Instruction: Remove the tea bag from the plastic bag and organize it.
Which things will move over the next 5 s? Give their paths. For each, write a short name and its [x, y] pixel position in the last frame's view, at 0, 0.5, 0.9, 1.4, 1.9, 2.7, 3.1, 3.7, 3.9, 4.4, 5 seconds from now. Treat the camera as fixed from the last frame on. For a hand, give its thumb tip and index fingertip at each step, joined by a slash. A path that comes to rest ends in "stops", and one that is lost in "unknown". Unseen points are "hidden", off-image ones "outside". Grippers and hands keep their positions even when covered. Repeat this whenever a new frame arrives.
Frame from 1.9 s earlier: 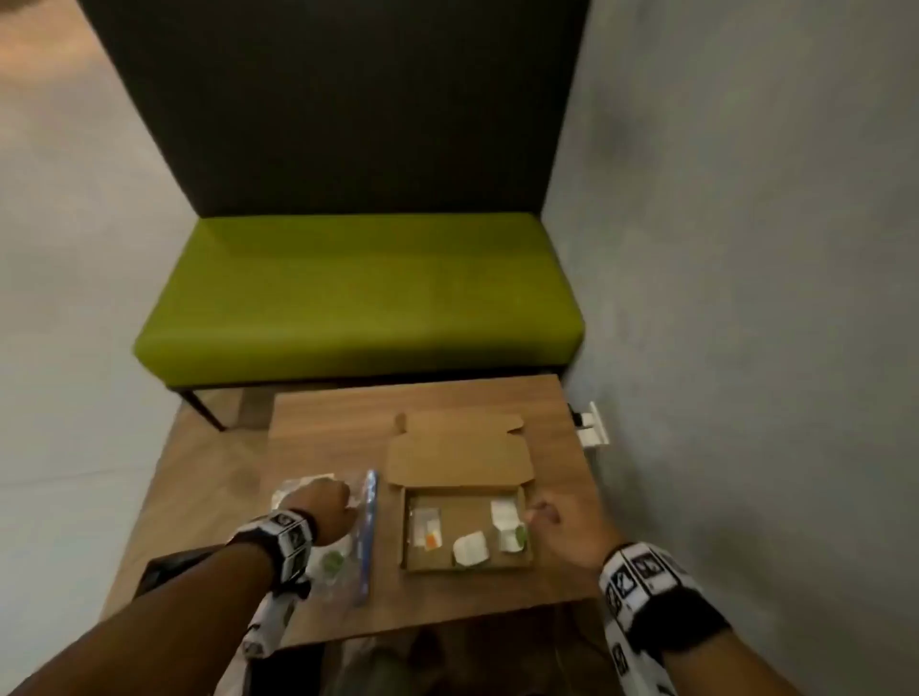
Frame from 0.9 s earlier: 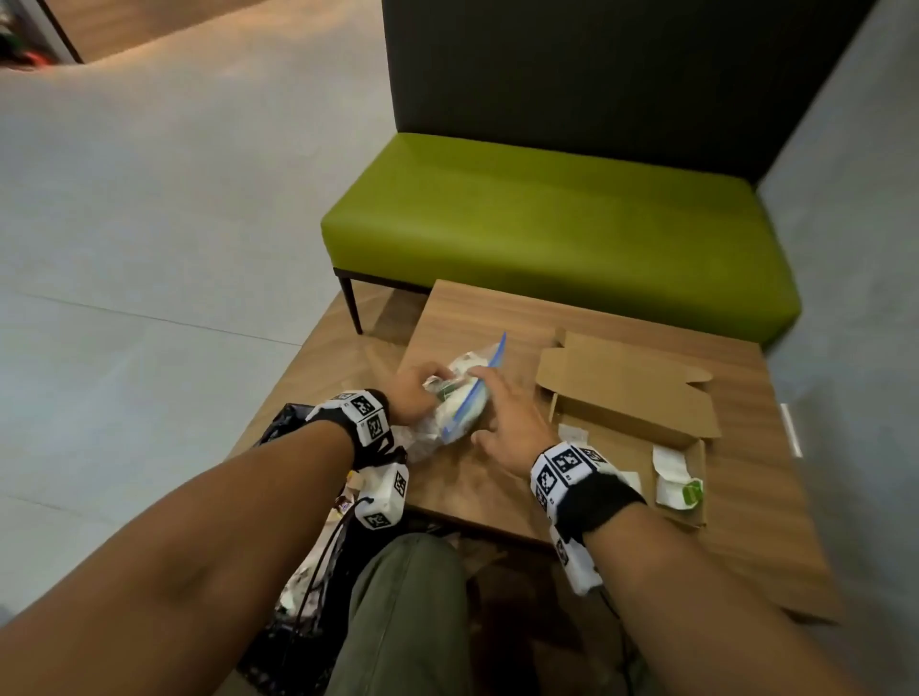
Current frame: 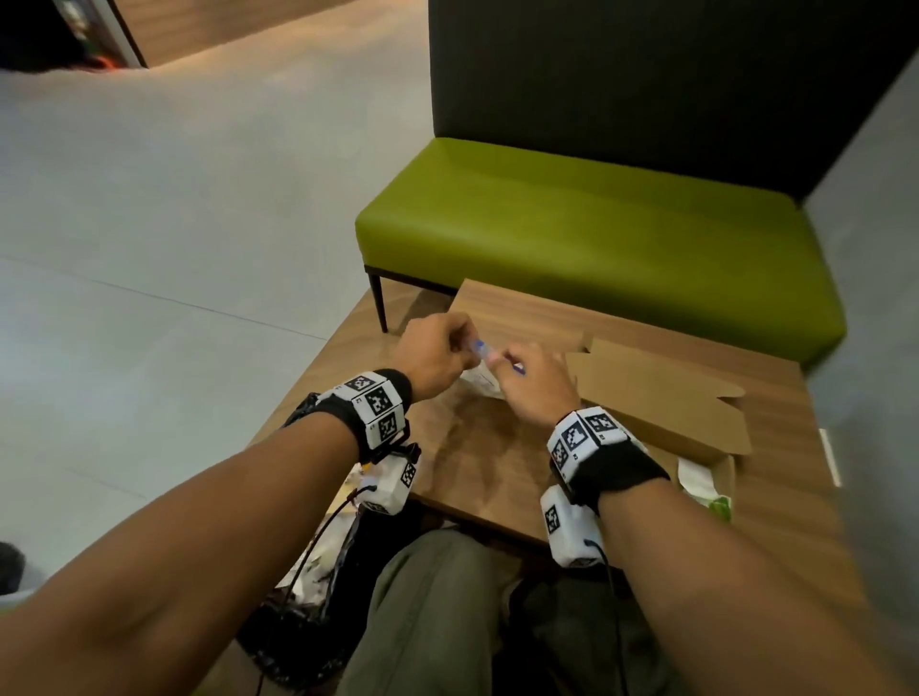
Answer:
clear zip bag of tea bags: [484, 373] [490, 373] [490, 362] [494, 385] [490, 389] [483, 402] [483, 401] [484, 391] [483, 385] [502, 370] [493, 368]
bunch of green-tagged tea bags: hidden hidden hidden hidden hidden hidden hidden [513, 394] [520, 391] [546, 383] [628, 389]
left hand: [475, 360]/[473, 353] [482, 342]/[474, 351] [440, 332]/[431, 337] [505, 394]/[490, 398] [495, 413]/[487, 410] [440, 386]/[433, 364] [432, 393]/[441, 402] [437, 384]/[443, 396] [440, 377]/[442, 387] [466, 346]/[452, 333] [620, 384]/[620, 375]
right hand: [488, 352]/[484, 366] [499, 343]/[499, 346] [578, 342]/[571, 346] [539, 370]/[545, 361] [505, 385]/[542, 359] [505, 433]/[504, 434] [485, 430]/[498, 429] [504, 402]/[499, 405] [506, 394]/[508, 398] [548, 376]/[543, 378] [635, 388]/[636, 378]

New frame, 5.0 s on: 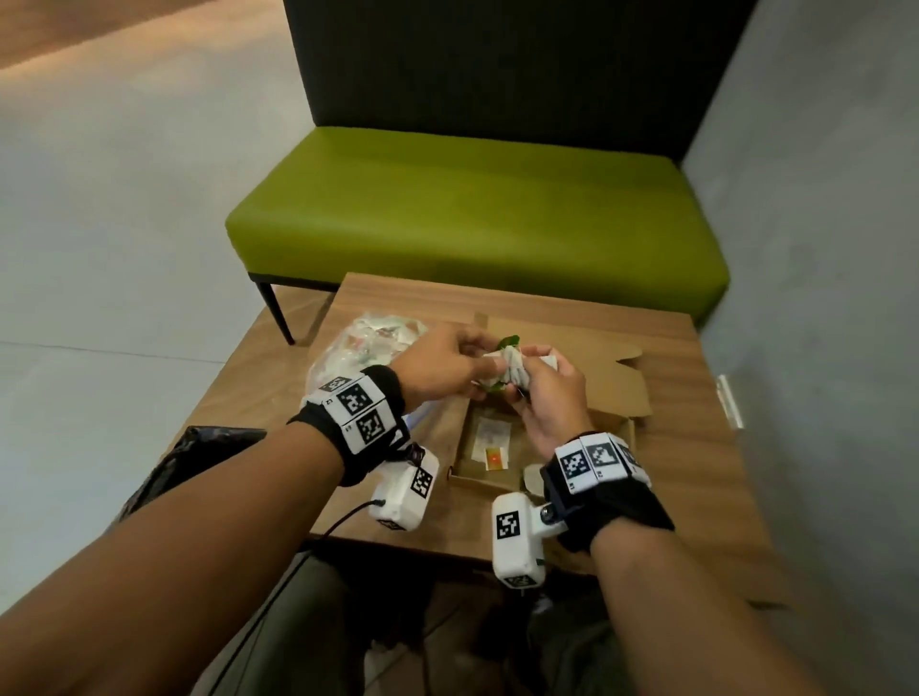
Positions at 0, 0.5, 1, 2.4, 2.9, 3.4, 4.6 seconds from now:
bunch of green-tagged tea bags: [514, 366] [545, 419] [572, 418] [583, 383] [573, 380] [572, 368] [553, 380]
tea bag with orange tag: [491, 445] [491, 445] [505, 445] [551, 352] [520, 355] [534, 378] [512, 371]
left hand: [502, 362]/[503, 353] [557, 400]/[552, 390] [512, 422]/[518, 414] [552, 363]/[546, 355] [510, 340]/[517, 349] [534, 355]/[533, 380] [513, 353]/[517, 363]
right hand: [523, 364]/[520, 353] [554, 369]/[526, 375] [558, 369]/[573, 384] [553, 362]/[563, 365] [544, 360]/[548, 366] [537, 355]/[541, 354] [517, 364]/[524, 367]

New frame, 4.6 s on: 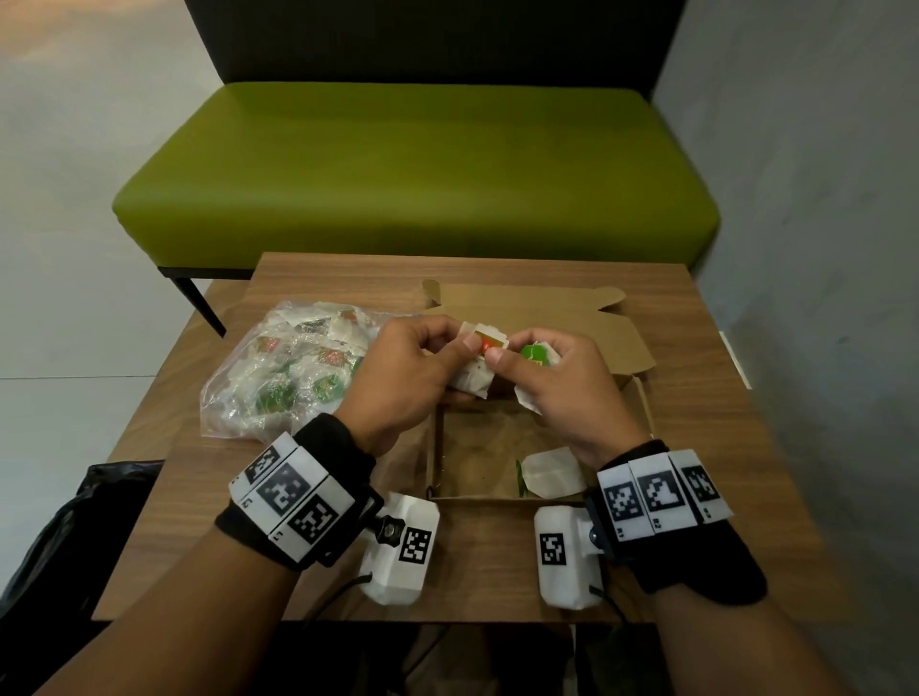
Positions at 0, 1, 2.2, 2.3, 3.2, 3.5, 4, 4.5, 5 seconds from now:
bunch of green-tagged tea bags: [534, 366] [498, 365] [503, 380] [503, 380] [586, 361] [554, 408] [578, 356] [571, 343] [540, 375]
tea bag with orange tag: [478, 360] [452, 386] [455, 383] [456, 384] [471, 360] stops
tea bag with green tag: [550, 472] [550, 472] [550, 472] [550, 472] [550, 472] [529, 438] [523, 367] [518, 323] [517, 315]
left hand: [476, 336]/[484, 349] [453, 392]/[431, 382] [449, 390]/[431, 381] [449, 389]/[433, 380] [463, 332]/[436, 326] [485, 362]/[463, 363] [475, 322]/[481, 320] [503, 321]/[502, 328] [492, 289]/[500, 296]
right hand: [485, 349]/[494, 353] [460, 367]/[485, 355] [465, 378]/[481, 391] [466, 379]/[480, 391] [538, 370]/[539, 366] [536, 440]/[530, 419] [528, 363]/[537, 354] [521, 330]/[538, 331] [489, 369]/[490, 370]

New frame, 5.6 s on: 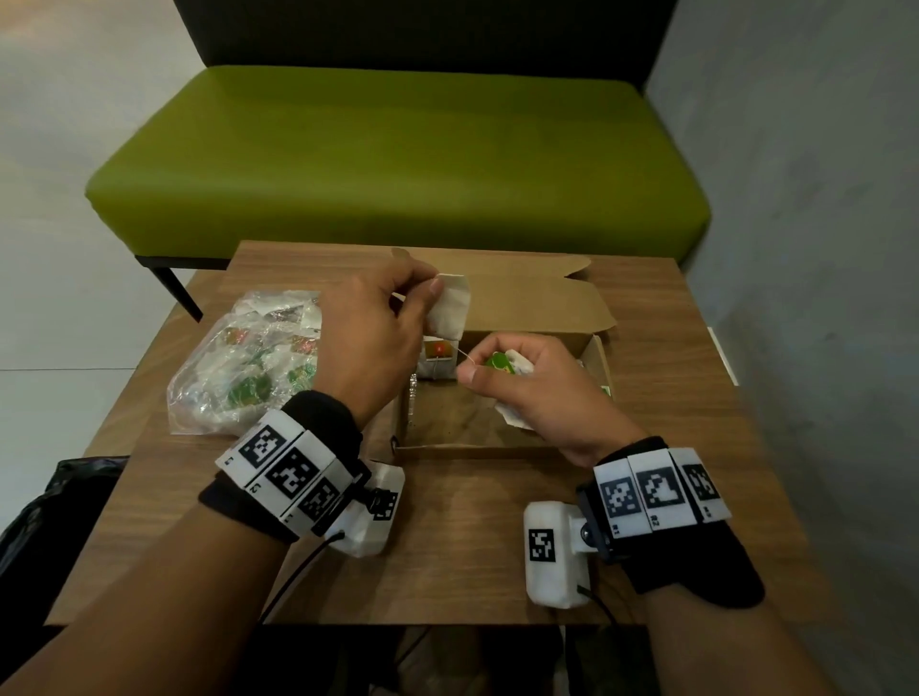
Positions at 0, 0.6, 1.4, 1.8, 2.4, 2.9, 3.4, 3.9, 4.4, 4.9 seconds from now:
bunch of green-tagged tea bags: [510, 373] [539, 336] [597, 378] [623, 366] [667, 344] [670, 356] [654, 365] [653, 366] [674, 352] [618, 356]
tea bag with green tag: [448, 307] [483, 362] [554, 375] [537, 389] [577, 378] [620, 362] [615, 363] [618, 356] stops
tea bag with green tag: hidden hidden [577, 393] [567, 392] [627, 337] [638, 342] [628, 348] [627, 348] [646, 333] [588, 306]
left hand: [434, 275]/[443, 283] [478, 316]/[483, 347] [529, 335]/[523, 338] [519, 353]/[518, 353] [556, 344]/[552, 346] [561, 333]/[569, 336] [593, 340]/[571, 318] [580, 324]/[579, 322] [579, 305]/[569, 283] [588, 309]/[578, 335]
right hand: [458, 369]/[467, 379] [491, 335]/[502, 324] [562, 405]/[567, 349] [578, 406]/[560, 395] [610, 337]/[617, 322] [609, 349]/[619, 332] [604, 358]/[612, 338] [604, 360]/[611, 341] [619, 343]/[629, 322] [558, 352]/[565, 330]

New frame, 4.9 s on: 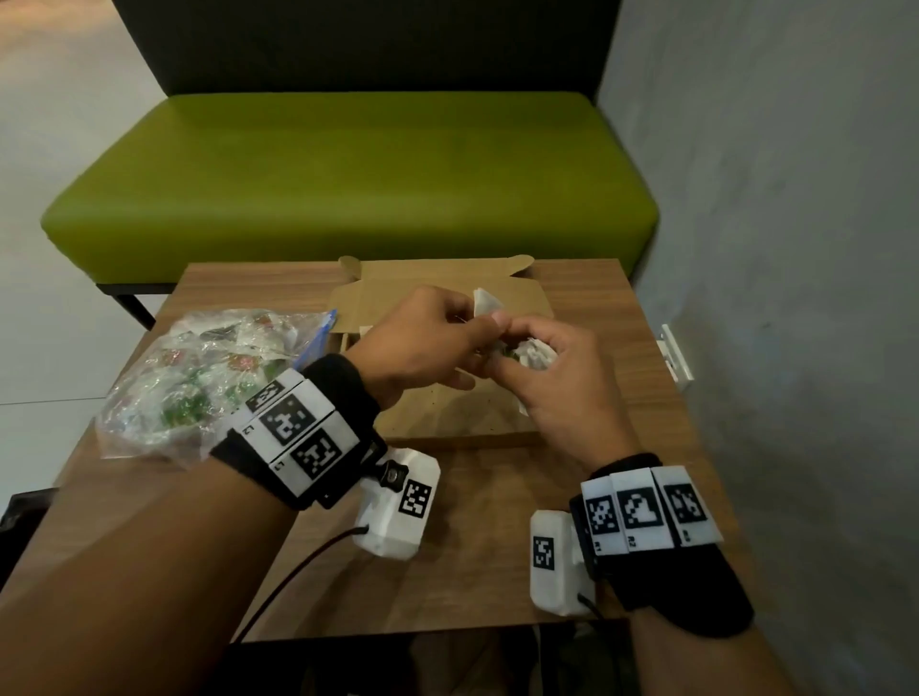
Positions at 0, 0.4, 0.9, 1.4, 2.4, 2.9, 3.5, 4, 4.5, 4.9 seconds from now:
bunch of green-tagged tea bags: [534, 354] [521, 358] [550, 348] [545, 350] [585, 327] [574, 346] [565, 339] [564, 342] [572, 340] [583, 331]
tea bag with green tag: [488, 307] [468, 310] [455, 307] [484, 357] [512, 369] [507, 362] [521, 321] [501, 327] [502, 329] [509, 339]
left hand: [505, 310]/[501, 337] [463, 330]/[475, 327] [429, 316]/[459, 309] [491, 326]/[497, 330] [508, 339]/[503, 340] [508, 320]/[507, 329] [537, 321]/[522, 329] [495, 323]/[510, 317] [496, 314]/[500, 321] [502, 309]/[509, 322]
right hand: [476, 355]/[482, 332] [480, 363]/[495, 342] [506, 344]/[524, 351] [498, 363]/[514, 352] [547, 317]/[561, 326] [536, 340]/[547, 346] [517, 336]/[532, 331] [512, 332]/[520, 335] [520, 328]/[529, 324] [539, 304]/[542, 309]

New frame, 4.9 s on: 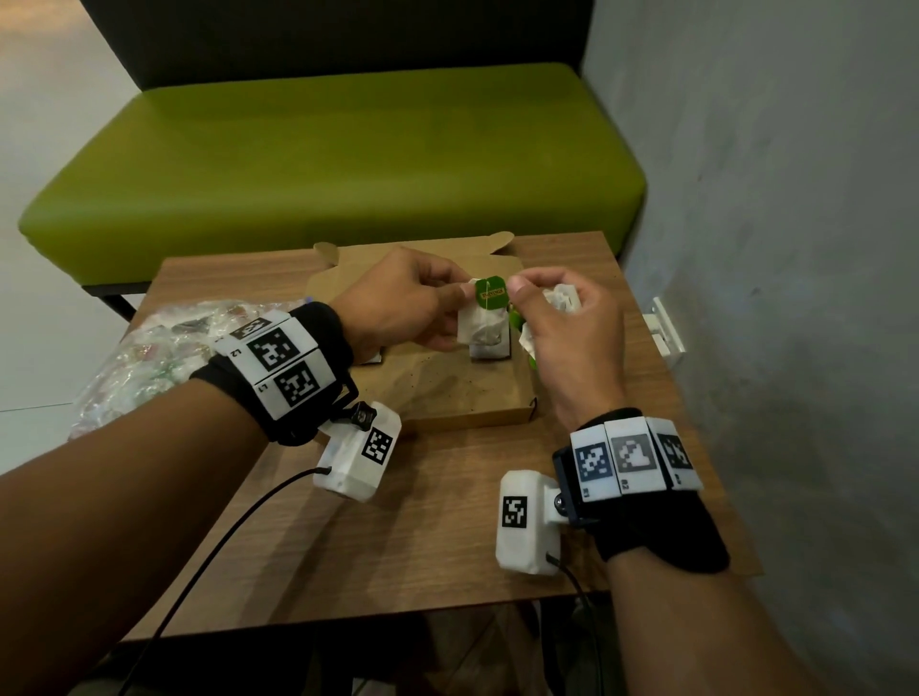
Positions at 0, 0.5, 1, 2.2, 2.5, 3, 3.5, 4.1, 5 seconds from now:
bunch of green-tagged tea bags: [557, 303] [551, 313] [540, 324] [502, 326] [506, 331] [514, 330] [526, 324] [529, 338] [496, 326]
tea bag with green tag: [482, 316] [482, 321] [490, 334] hidden hidden hidden hidden hidden hidden
tea bag with green tag: hidden hidden hidden hidden hidden hidden [501, 332] [462, 294] [446, 276]
left hand: [475, 285]/[483, 298] [474, 299]/[479, 306] [475, 336]/[483, 328] [487, 336]/[472, 318] [444, 298]/[448, 299] [467, 319]/[475, 313] [504, 331]/[487, 335] [443, 265]/[458, 266] [436, 246]/[441, 255]
right hand: [511, 278]/[514, 282] [506, 296]/[516, 300] [505, 329]/[502, 318] [492, 288]/[489, 282] [496, 295]/[493, 289] [473, 312]/[483, 308] [499, 292]/[508, 292] [501, 285]/[509, 291] [446, 315]/[449, 307]

